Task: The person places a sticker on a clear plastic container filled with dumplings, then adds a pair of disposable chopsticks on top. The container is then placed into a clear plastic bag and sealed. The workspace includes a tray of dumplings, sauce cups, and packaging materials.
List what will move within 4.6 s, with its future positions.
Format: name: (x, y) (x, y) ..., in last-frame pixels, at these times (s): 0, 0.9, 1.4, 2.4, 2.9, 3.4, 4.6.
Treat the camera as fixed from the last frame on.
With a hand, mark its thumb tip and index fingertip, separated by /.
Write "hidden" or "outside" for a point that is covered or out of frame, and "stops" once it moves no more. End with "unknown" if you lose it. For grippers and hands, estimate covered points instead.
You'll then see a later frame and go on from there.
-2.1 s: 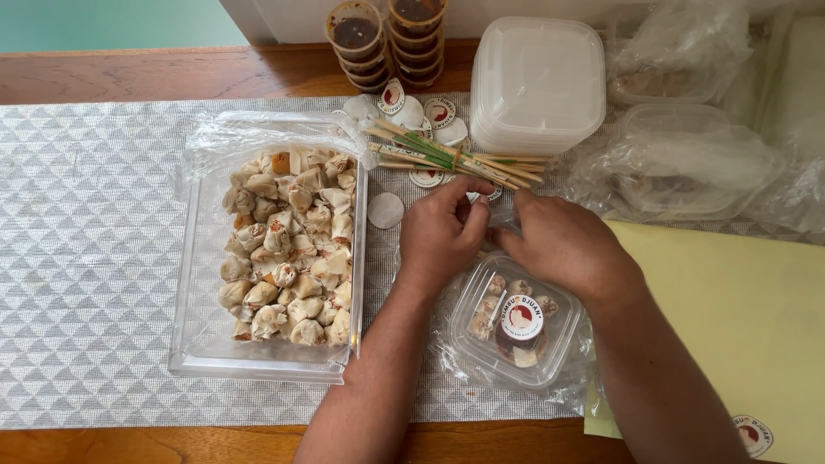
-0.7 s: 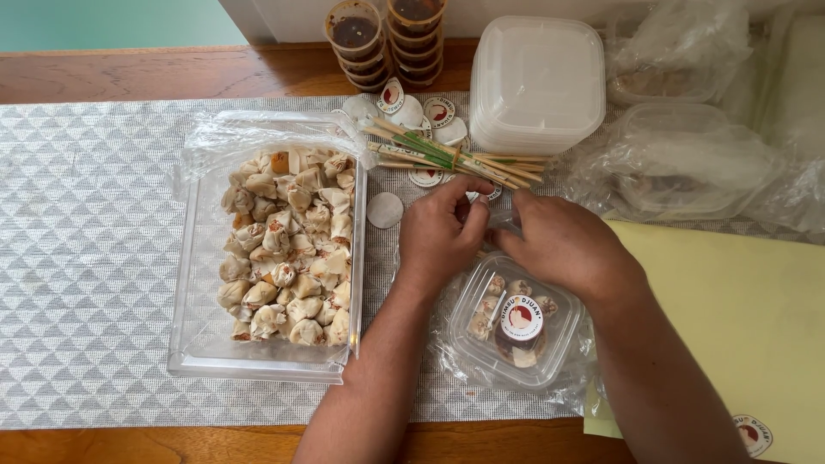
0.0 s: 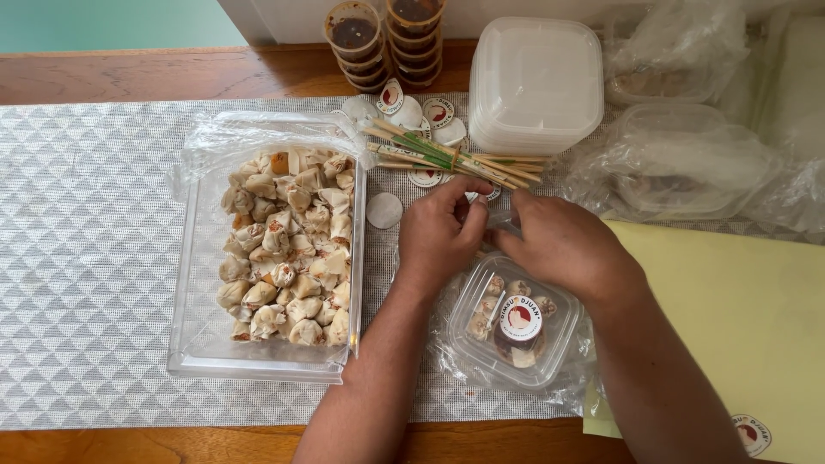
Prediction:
left hand: (479, 202)/(489, 193) (481, 202)/(489, 194) (480, 203)/(489, 192) (480, 202)/(489, 193) (480, 203)/(489, 193) (480, 202)/(487, 194) (500, 208)/(484, 226)
right hand: (496, 235)/(517, 224) (494, 232)/(515, 218) (492, 230)/(512, 217) (488, 224)/(509, 218) (487, 225)/(509, 216) (490, 229)/(506, 214) (497, 310)/(520, 254)

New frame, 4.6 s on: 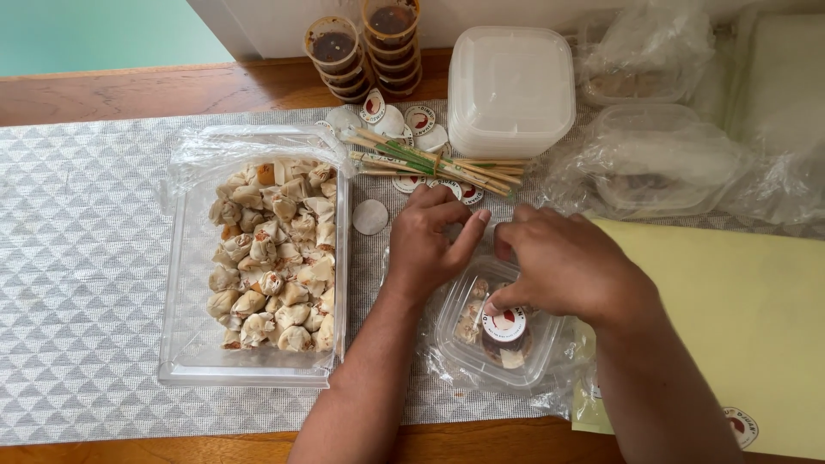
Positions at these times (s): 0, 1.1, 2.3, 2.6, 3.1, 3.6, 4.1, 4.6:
small clear lidded dumpling container with sticker: (501, 325) (512, 296) (525, 273) (527, 281) (523, 296) (525, 305) (533, 318) (529, 309)
clear plastic bag: (508, 338) (508, 338) (508, 338) (508, 338) (520, 282) (516, 282) (521, 287) (526, 285)
pair of disposable wooden chopsticks: hidden hidden (493, 212) (493, 212) (487, 232) (513, 238) (552, 289) (703, 384)
left hand: (485, 213)/(470, 231) (497, 198)/(481, 216) (454, 248)/(421, 198) (442, 240)/(443, 253) (419, 233)/(429, 213) (427, 241)/(420, 189) (465, 244)/(407, 190) (456, 241)/(440, 185)
right hand: (485, 313)/(507, 257) (520, 301)/(535, 238) (610, 262)/(585, 223) (526, 309)/(558, 217) (537, 319)/(540, 240) (550, 321)/(537, 248) (564, 321)/(520, 244) (579, 267)/(551, 231)

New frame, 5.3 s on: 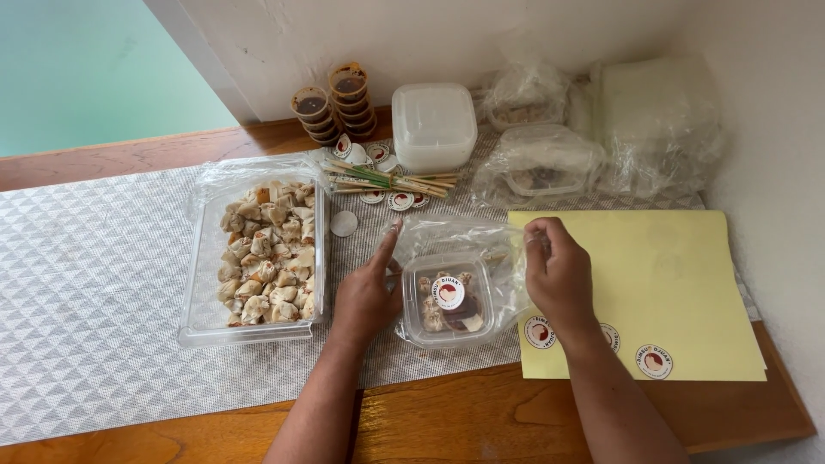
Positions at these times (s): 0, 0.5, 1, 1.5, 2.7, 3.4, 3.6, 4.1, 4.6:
small clear lidded dumpling container with sticker: (447, 299) (447, 299) (452, 280) (455, 279) (464, 294) (437, 323) stops
clear plastic bag: (458, 278) (456, 279) (432, 273) (432, 277) (447, 277) (443, 281) (441, 283) (434, 287) (446, 283)
left hand: (393, 281)/(395, 223) (383, 273)/(388, 260) (363, 308)/(377, 316) (403, 348)/(370, 262) (426, 363)/(325, 241) (452, 310)/(427, 263) (440, 295)/(431, 276) (402, 276)/(419, 271) (401, 273)/(419, 274)
right hand: (533, 239)/(527, 231) (519, 264)/(531, 238) (442, 329)/(428, 285) (488, 293)/(533, 218) (556, 355)/(553, 199) (462, 299)/(467, 308) (455, 306)/(453, 308) (453, 300)/(448, 304) (518, 246)/(505, 273)

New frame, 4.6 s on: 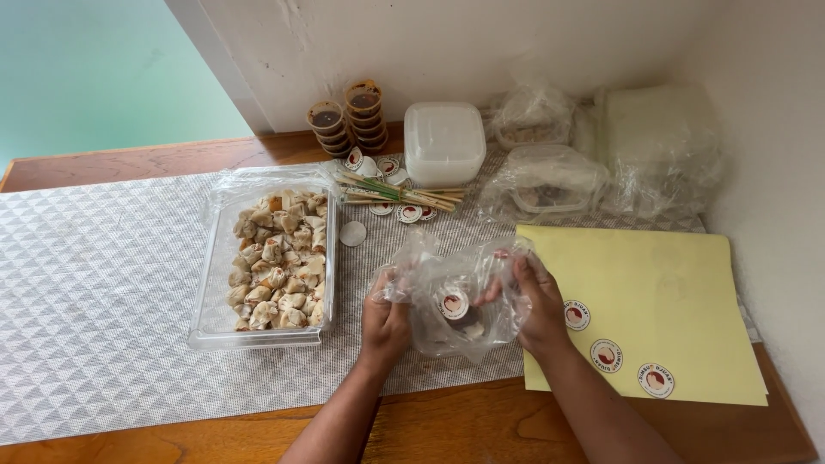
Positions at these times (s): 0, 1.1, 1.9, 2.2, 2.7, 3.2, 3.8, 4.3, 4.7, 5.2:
clear plastic bag: (451, 291) (451, 284) (442, 299) (441, 308) (448, 305) (447, 305) (449, 315) (455, 320) (459, 318) (458, 312)
left hand: (408, 280)/(426, 281) (410, 282)/(424, 272) (420, 311)/(434, 289) (416, 314)/(435, 294) (418, 291)/(425, 288) (460, 330)/(450, 306) (456, 346)/(459, 324) (449, 314)/(438, 303) (456, 336)/(441, 297) (443, 304)/(445, 287)
right hand: (522, 257)/(509, 283) (471, 310)/(574, 254) (442, 340)/(464, 262) (466, 320)/(454, 304) (453, 330)/(449, 332) (450, 330)/(451, 313) (461, 335)/(438, 310) (459, 325)/(463, 312) (469, 304)/(469, 297) (455, 337)/(456, 283)

